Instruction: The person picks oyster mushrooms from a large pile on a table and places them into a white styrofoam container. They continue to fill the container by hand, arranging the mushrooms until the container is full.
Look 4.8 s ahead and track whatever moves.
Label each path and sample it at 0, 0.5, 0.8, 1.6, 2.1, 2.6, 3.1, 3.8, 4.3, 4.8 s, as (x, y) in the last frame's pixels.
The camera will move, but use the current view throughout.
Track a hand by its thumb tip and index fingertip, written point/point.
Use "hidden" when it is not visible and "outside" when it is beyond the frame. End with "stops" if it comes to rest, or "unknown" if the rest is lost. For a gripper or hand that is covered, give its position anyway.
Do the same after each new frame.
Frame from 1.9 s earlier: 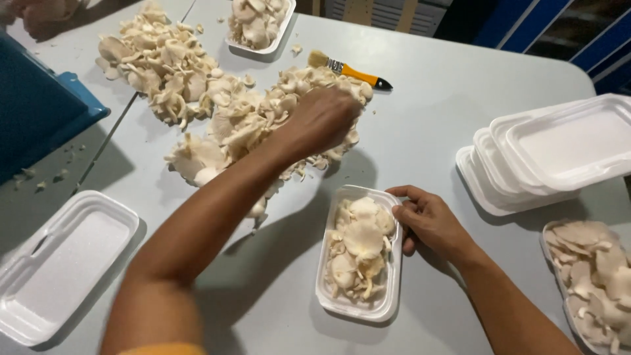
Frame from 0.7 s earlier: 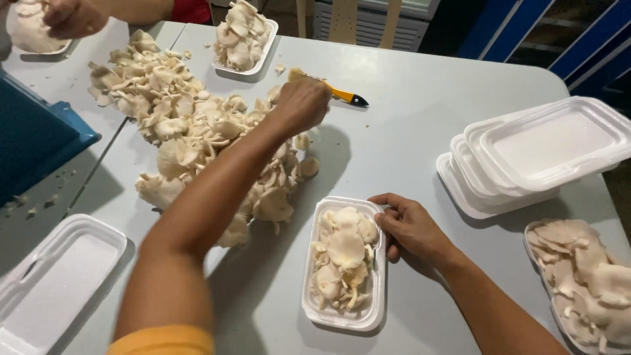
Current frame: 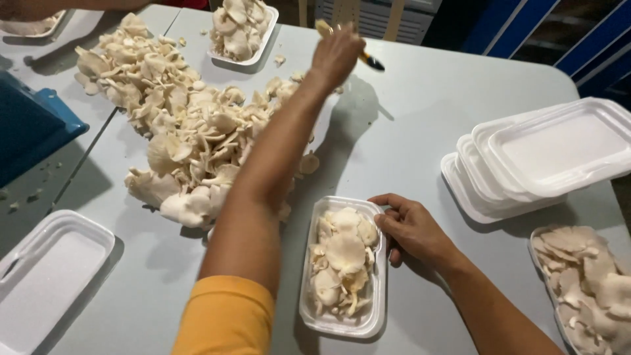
orange-handled brush: (351, 47) (332, 111) (381, 92) (391, 105) stops
small oyster mushroom: hidden hidden hidden hidden hidden hidden hidden (338, 200) (333, 216) hidden
left hand: (363, 51)/(355, 58) (342, 118)/(339, 121) (387, 97)/(386, 96) (320, 126)/(320, 121) (340, 95)/(322, 87) (303, 188)/(302, 191) (298, 137)/(307, 137) (332, 199)/(339, 184) (336, 218)/(339, 212) (336, 216)/(338, 209)

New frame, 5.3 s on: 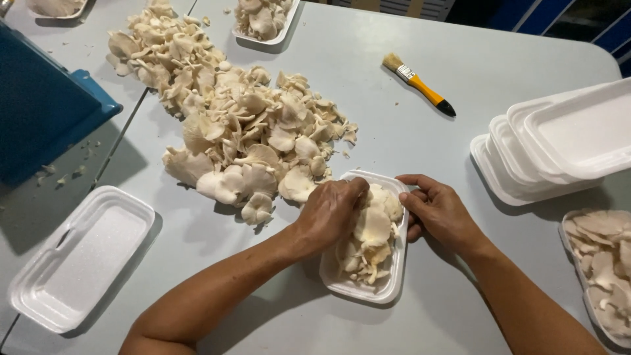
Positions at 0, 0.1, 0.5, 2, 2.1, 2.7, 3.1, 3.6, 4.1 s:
small oyster mushroom: hidden hidden hidden hidden hidden hidden hidden (376, 160) (383, 188)
left hand: (359, 202)/(364, 196) (356, 200)/(358, 197) (317, 145)/(324, 142) (357, 177)/(379, 174) (363, 185)/(385, 184) (352, 155)/(359, 154) (328, 119)/(328, 120) (364, 162)/(372, 156) (375, 194)/(396, 178)
right hand: (402, 194)/(394, 182) (402, 195)/(395, 184) (403, 195)/(396, 183) (424, 178)/(419, 165) (422, 178)/(418, 166) (403, 186)/(398, 179) (408, 180)/(401, 175) stops

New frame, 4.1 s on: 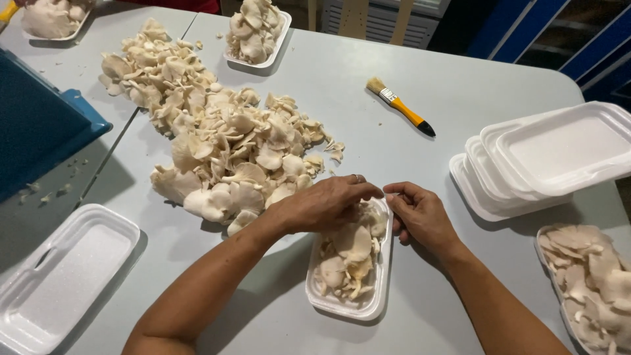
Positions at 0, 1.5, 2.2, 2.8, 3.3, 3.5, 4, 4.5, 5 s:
small oyster mushroom: (363, 206) (351, 210) hidden hidden hidden hidden hidden hidden hidden
small oyster mushroom: hidden hidden (351, 194) (348, 206) (348, 208) (348, 208) hidden hidden hidden
pale oyster mushroom cap: hidden hidden hidden hidden hidden hidden (337, 190) (387, 212) hidden
left hand: (354, 213)/(374, 197) (296, 171)/(297, 165) (346, 182)/(358, 178) (347, 205)/(352, 207) (297, 183)/(303, 180) (288, 193)/(289, 188) (324, 176)/(342, 172) (392, 197)/(411, 203) (399, 225)/(388, 222)
right hand: (387, 199)/(380, 194) (387, 203)/(381, 199) (386, 203)/(380, 199) (385, 205)/(380, 199) (386, 204)/(380, 198) (385, 205)/(379, 201) (387, 202)/(382, 197) (399, 208)/(390, 206) (392, 202)/(381, 195)

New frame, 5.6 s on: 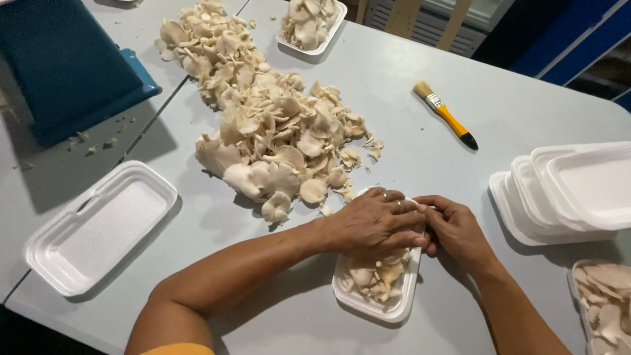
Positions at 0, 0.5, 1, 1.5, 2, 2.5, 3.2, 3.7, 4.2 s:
small oyster mushroom: hidden hidden (393, 190) (394, 203) (388, 207) (388, 207) hidden hidden hidden
left hand: (421, 242)/(425, 224) (331, 177)/(327, 173) (391, 191)/(415, 172) (404, 203)/(419, 202) (397, 192)/(402, 189) (309, 186)/(311, 183) (385, 192)/(410, 193) (389, 215)/(398, 220) (340, 184)/(350, 169)

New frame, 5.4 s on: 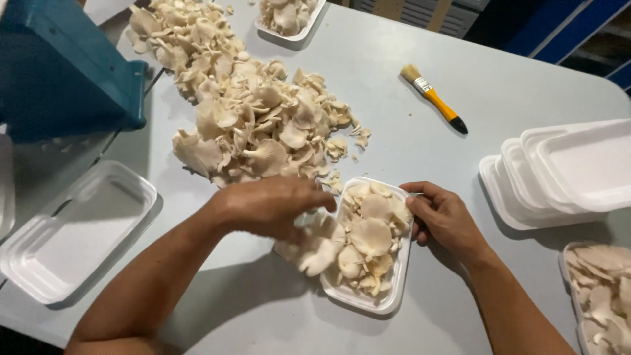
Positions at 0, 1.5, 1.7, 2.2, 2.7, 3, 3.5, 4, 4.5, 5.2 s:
large oyster mushroom cluster: (314, 245) (291, 163) (291, 165) (291, 165) hidden hidden hidden hidden hidden hidden
small oyster mushroom: hidden hidden hidden hidden hidden hidden hidden hidden (362, 179) (373, 230)
left hand: (299, 241)/(327, 211) (263, 179)/(259, 165) (254, 170)/(265, 142) (347, 73)/(333, 60) (375, 146)/(360, 130) (332, 167)/(333, 156) (328, 180)/(338, 175) (302, 127)/(294, 119) (344, 181)/(358, 171) (384, 298)/(380, 296)

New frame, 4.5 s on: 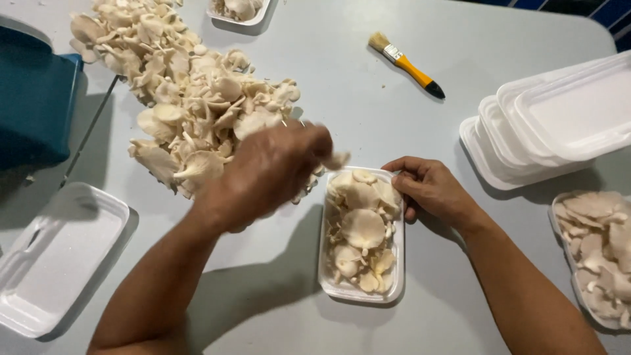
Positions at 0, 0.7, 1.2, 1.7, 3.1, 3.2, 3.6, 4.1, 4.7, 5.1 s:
small oyster mushroom: (335, 160) (354, 210) (367, 245) (367, 245) (367, 245) (367, 245) hidden hidden hidden hidden
left hand: (313, 165)/(324, 153) (369, 277)/(365, 276) (274, 136)/(278, 130) (261, 134)/(242, 130) (337, 221)/(353, 214) (340, 223)/(357, 214) (376, 269)/(390, 193) (382, 281)/(395, 203) (382, 280)/(381, 183) (377, 236)/(375, 163)
right hand: (393, 183)/(384, 175) (391, 181)/(380, 179) (393, 176)/(385, 168) (391, 176)/(383, 169) (393, 176)/(386, 169) (396, 172)/(389, 162) (399, 172)/(387, 169) (400, 172)/(386, 170) (393, 169)/(383, 168) (390, 169)/(382, 167)

